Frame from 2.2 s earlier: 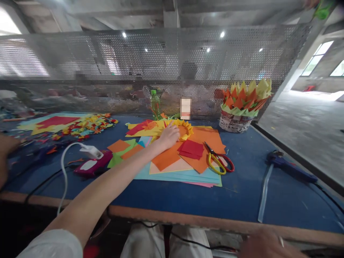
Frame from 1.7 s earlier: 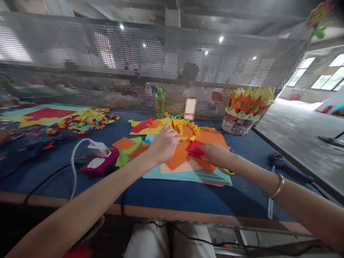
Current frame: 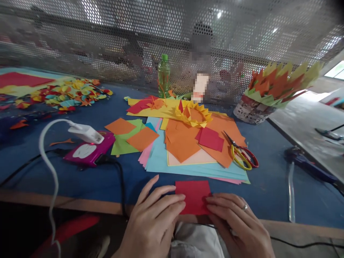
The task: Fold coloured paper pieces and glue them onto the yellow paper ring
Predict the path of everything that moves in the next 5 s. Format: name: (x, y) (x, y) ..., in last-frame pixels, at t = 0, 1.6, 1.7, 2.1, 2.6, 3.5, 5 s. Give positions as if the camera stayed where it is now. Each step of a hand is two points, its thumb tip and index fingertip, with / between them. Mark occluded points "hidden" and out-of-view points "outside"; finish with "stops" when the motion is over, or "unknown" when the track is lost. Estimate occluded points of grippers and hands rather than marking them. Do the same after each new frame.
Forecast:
left hand: (176, 205)/(191, 205) (178, 185)/(180, 177) (177, 185)/(180, 177) (182, 196)/(192, 189) (187, 213)/(197, 201) (182, 213)/(199, 203) (186, 215)/(199, 202)

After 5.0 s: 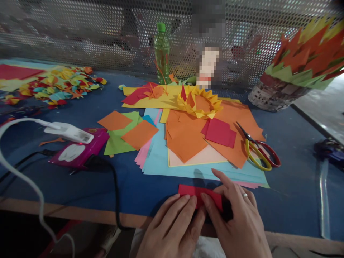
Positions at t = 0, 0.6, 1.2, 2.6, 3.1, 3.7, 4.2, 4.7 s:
red paper square: (200, 196) (202, 196) (201, 198) (202, 200) (199, 199) (198, 199) (199, 199) (200, 208)
left hand: (190, 230)/(206, 211) (184, 226)/(202, 210) (167, 227)/(189, 211) (160, 230)/(187, 212) (150, 237)/(178, 212) (153, 222)/(172, 207) (157, 227)/(174, 213) (164, 225)/(174, 210)
right hand: (208, 195)/(212, 172) (207, 197)/(216, 170) (219, 201)/(226, 173) (225, 204)/(221, 185) (205, 196)/(207, 190) (206, 201)/(199, 194) (208, 200)/(205, 195) (206, 207)/(207, 191)

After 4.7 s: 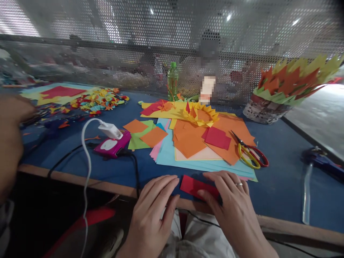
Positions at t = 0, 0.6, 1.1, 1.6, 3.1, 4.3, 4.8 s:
red paper square: (199, 188) (198, 184) (200, 184) (203, 176) (198, 174) (199, 176) (200, 177)
left hand: (171, 196)/(179, 181) (178, 196)/(181, 179) (187, 192)/(198, 190) (193, 192)/(203, 191) (189, 198)/(196, 188) (194, 200)/(197, 192) (193, 200)/(198, 191)
right hand: (204, 188)/(205, 176) (210, 190)/(203, 192) (215, 188)/(206, 191) (213, 187)/(204, 188) (204, 185)/(206, 191) (204, 186)/(207, 183) (214, 187)/(210, 178)

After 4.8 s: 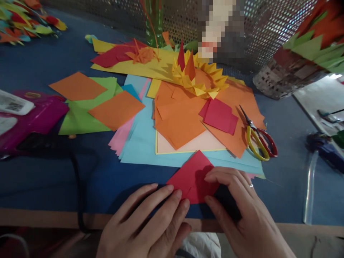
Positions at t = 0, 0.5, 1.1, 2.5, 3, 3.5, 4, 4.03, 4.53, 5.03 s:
red paper square: (193, 179) (194, 179) (193, 177) (194, 179) (198, 183) (200, 183) (207, 200) (209, 203) (211, 185) (210, 179)
left hand: (181, 219)/(189, 204) (184, 219)/(190, 204) (182, 222)/(191, 206) (178, 221)/(188, 206) (179, 226)/(189, 210) (179, 226)/(192, 214) (193, 223)/(212, 212) (194, 224)/(214, 213) (196, 210)/(214, 199) (206, 205)/(215, 209)
right hand: (213, 194)/(209, 184) (206, 192)/(206, 174) (202, 196)/(206, 200) (208, 194)/(210, 186) (230, 189)/(224, 171) (229, 187)/(216, 180) (228, 211)/(218, 202) (233, 210)/(221, 202) (234, 206)/(220, 201) (227, 215)/(218, 207)

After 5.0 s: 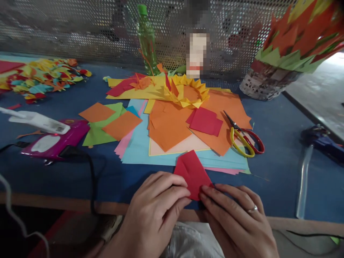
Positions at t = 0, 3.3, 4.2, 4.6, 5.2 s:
left hand: (185, 193)/(193, 196) (172, 190)/(185, 175) (195, 212)/(194, 194) (192, 212)/(196, 196) (189, 216)/(194, 200)

